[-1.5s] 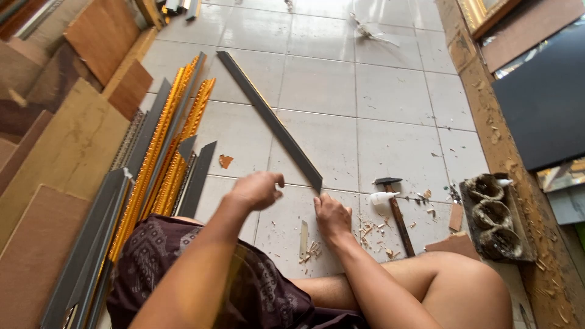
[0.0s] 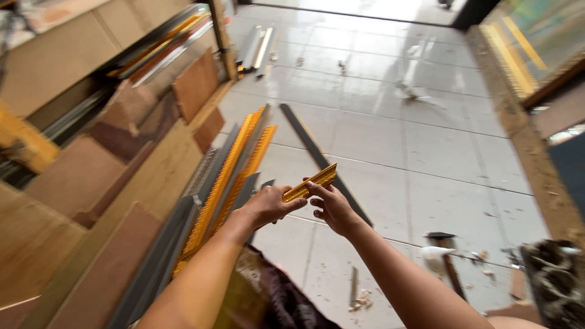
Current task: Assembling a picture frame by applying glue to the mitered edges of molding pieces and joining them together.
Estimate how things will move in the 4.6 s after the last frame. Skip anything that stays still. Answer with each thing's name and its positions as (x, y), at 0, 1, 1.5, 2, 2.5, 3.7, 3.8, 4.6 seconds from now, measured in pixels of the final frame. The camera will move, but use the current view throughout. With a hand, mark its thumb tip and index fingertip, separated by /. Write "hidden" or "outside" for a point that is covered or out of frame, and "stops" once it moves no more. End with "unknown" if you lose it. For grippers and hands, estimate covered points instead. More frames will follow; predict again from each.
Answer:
short gray and gold molding: (300, 191) (478, 184) (474, 190) (486, 161) (472, 147) (480, 153) (480, 145) (473, 198)
left hand: (301, 204)/(295, 204) (449, 206)/(452, 173) (442, 211)/(451, 171) (351, 189)/(353, 173) (315, 137)/(311, 119) (506, 160)/(522, 136) (495, 147)/(513, 126) (464, 149)/(488, 134)
right hand: (305, 182)/(307, 183) (444, 168)/(457, 132) (442, 167)/(457, 133) (560, 131)/(567, 121) outside/(578, 162) (430, 132)/(432, 148) (430, 132)/(432, 147) (446, 192)/(431, 145)

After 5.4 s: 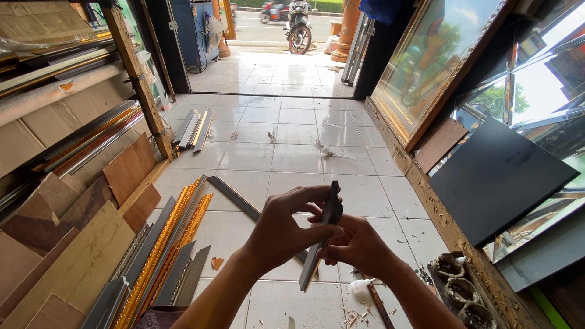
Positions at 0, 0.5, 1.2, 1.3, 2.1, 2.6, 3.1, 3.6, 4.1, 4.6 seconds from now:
long gray molding with gold edge: (253, 214) (253, 214) (253, 214) (253, 214) (253, 214) (253, 214) (276, 178) (275, 188) (274, 195) (275, 197)
short gray and gold molding: (322, 236) (335, 232) (295, 214) (282, 209) (287, 193) (322, 230) (340, 238) (340, 244) (347, 249) (348, 250)
left hand: (338, 233)/(338, 193) (356, 239)/(355, 192) (247, 154)/(236, 151) (220, 147)/(206, 137) (230, 195)/(224, 189) (314, 262)/(318, 255) (309, 293)/(312, 260) (301, 297)/(304, 274) (306, 297)/(309, 280) (311, 297)/(310, 278)
right hand: (316, 256)/(310, 223) (327, 262)/(323, 226) (330, 247)/(318, 217) (336, 242)/(324, 222) (370, 192)/(361, 195) (319, 247)/(318, 249) (325, 270)/(341, 253) (314, 281)/(319, 270) (325, 277)/(323, 269) (322, 278)/(325, 270)

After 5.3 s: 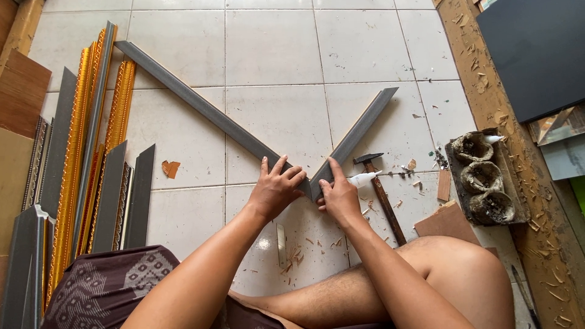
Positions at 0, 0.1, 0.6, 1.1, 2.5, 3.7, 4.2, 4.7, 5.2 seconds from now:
left hand: (303, 193)/(305, 174) (305, 193)/(306, 174) (304, 194)/(306, 174) (303, 195)/(305, 176) (306, 198)/(314, 175) (307, 199)/(327, 182) (310, 200)/(324, 185) (311, 200)/(323, 186) (307, 195)/(326, 168)
right hand: (321, 182)/(329, 160) (323, 182)/(341, 169) (323, 182)/(325, 186) (318, 180)/(315, 192) (317, 183)/(316, 195) (316, 189)/(315, 200) (316, 192)/(315, 198) (315, 189)/(314, 195) (315, 185)/(316, 192)

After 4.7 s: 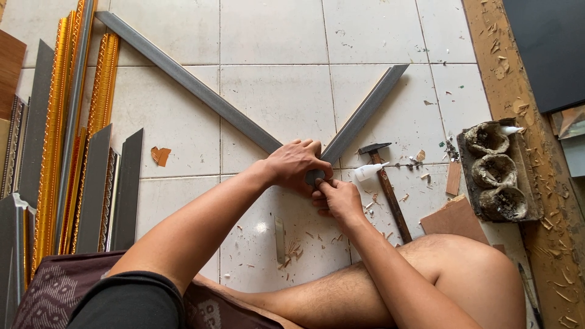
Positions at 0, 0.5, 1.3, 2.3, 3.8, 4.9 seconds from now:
left hand: (311, 193)/(324, 178) (307, 187)/(329, 159) (300, 184)/(306, 168) (305, 186)/(304, 167) (310, 189)/(332, 170) (310, 189)/(329, 174)

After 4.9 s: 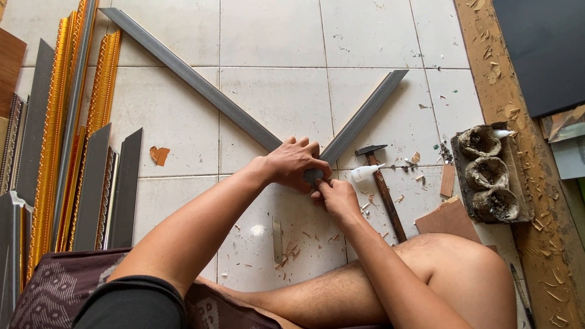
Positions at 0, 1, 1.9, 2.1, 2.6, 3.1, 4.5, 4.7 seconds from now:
right hand: (315, 182)/(312, 195) (312, 182)/(313, 187) stops

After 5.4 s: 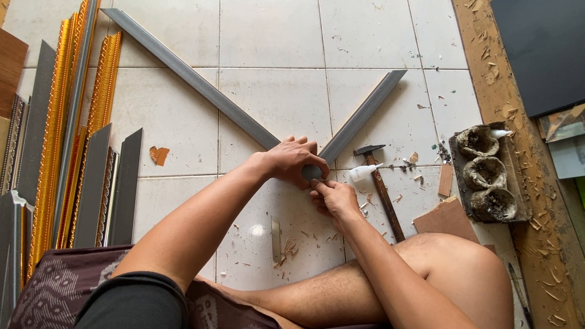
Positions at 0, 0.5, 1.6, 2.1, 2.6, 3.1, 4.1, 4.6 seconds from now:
small white glue bottle: (362, 172) (362, 172) (362, 172) (362, 172) (362, 172) (362, 172) (327, 189) (324, 185)
right hand: (311, 181)/(312, 185) (311, 182)/(312, 185) (309, 176)/(312, 182) (310, 183)/(312, 186) (316, 195)/(318, 195) (361, 170)/(358, 184) (317, 192)/(327, 190) (315, 188)/(322, 186)

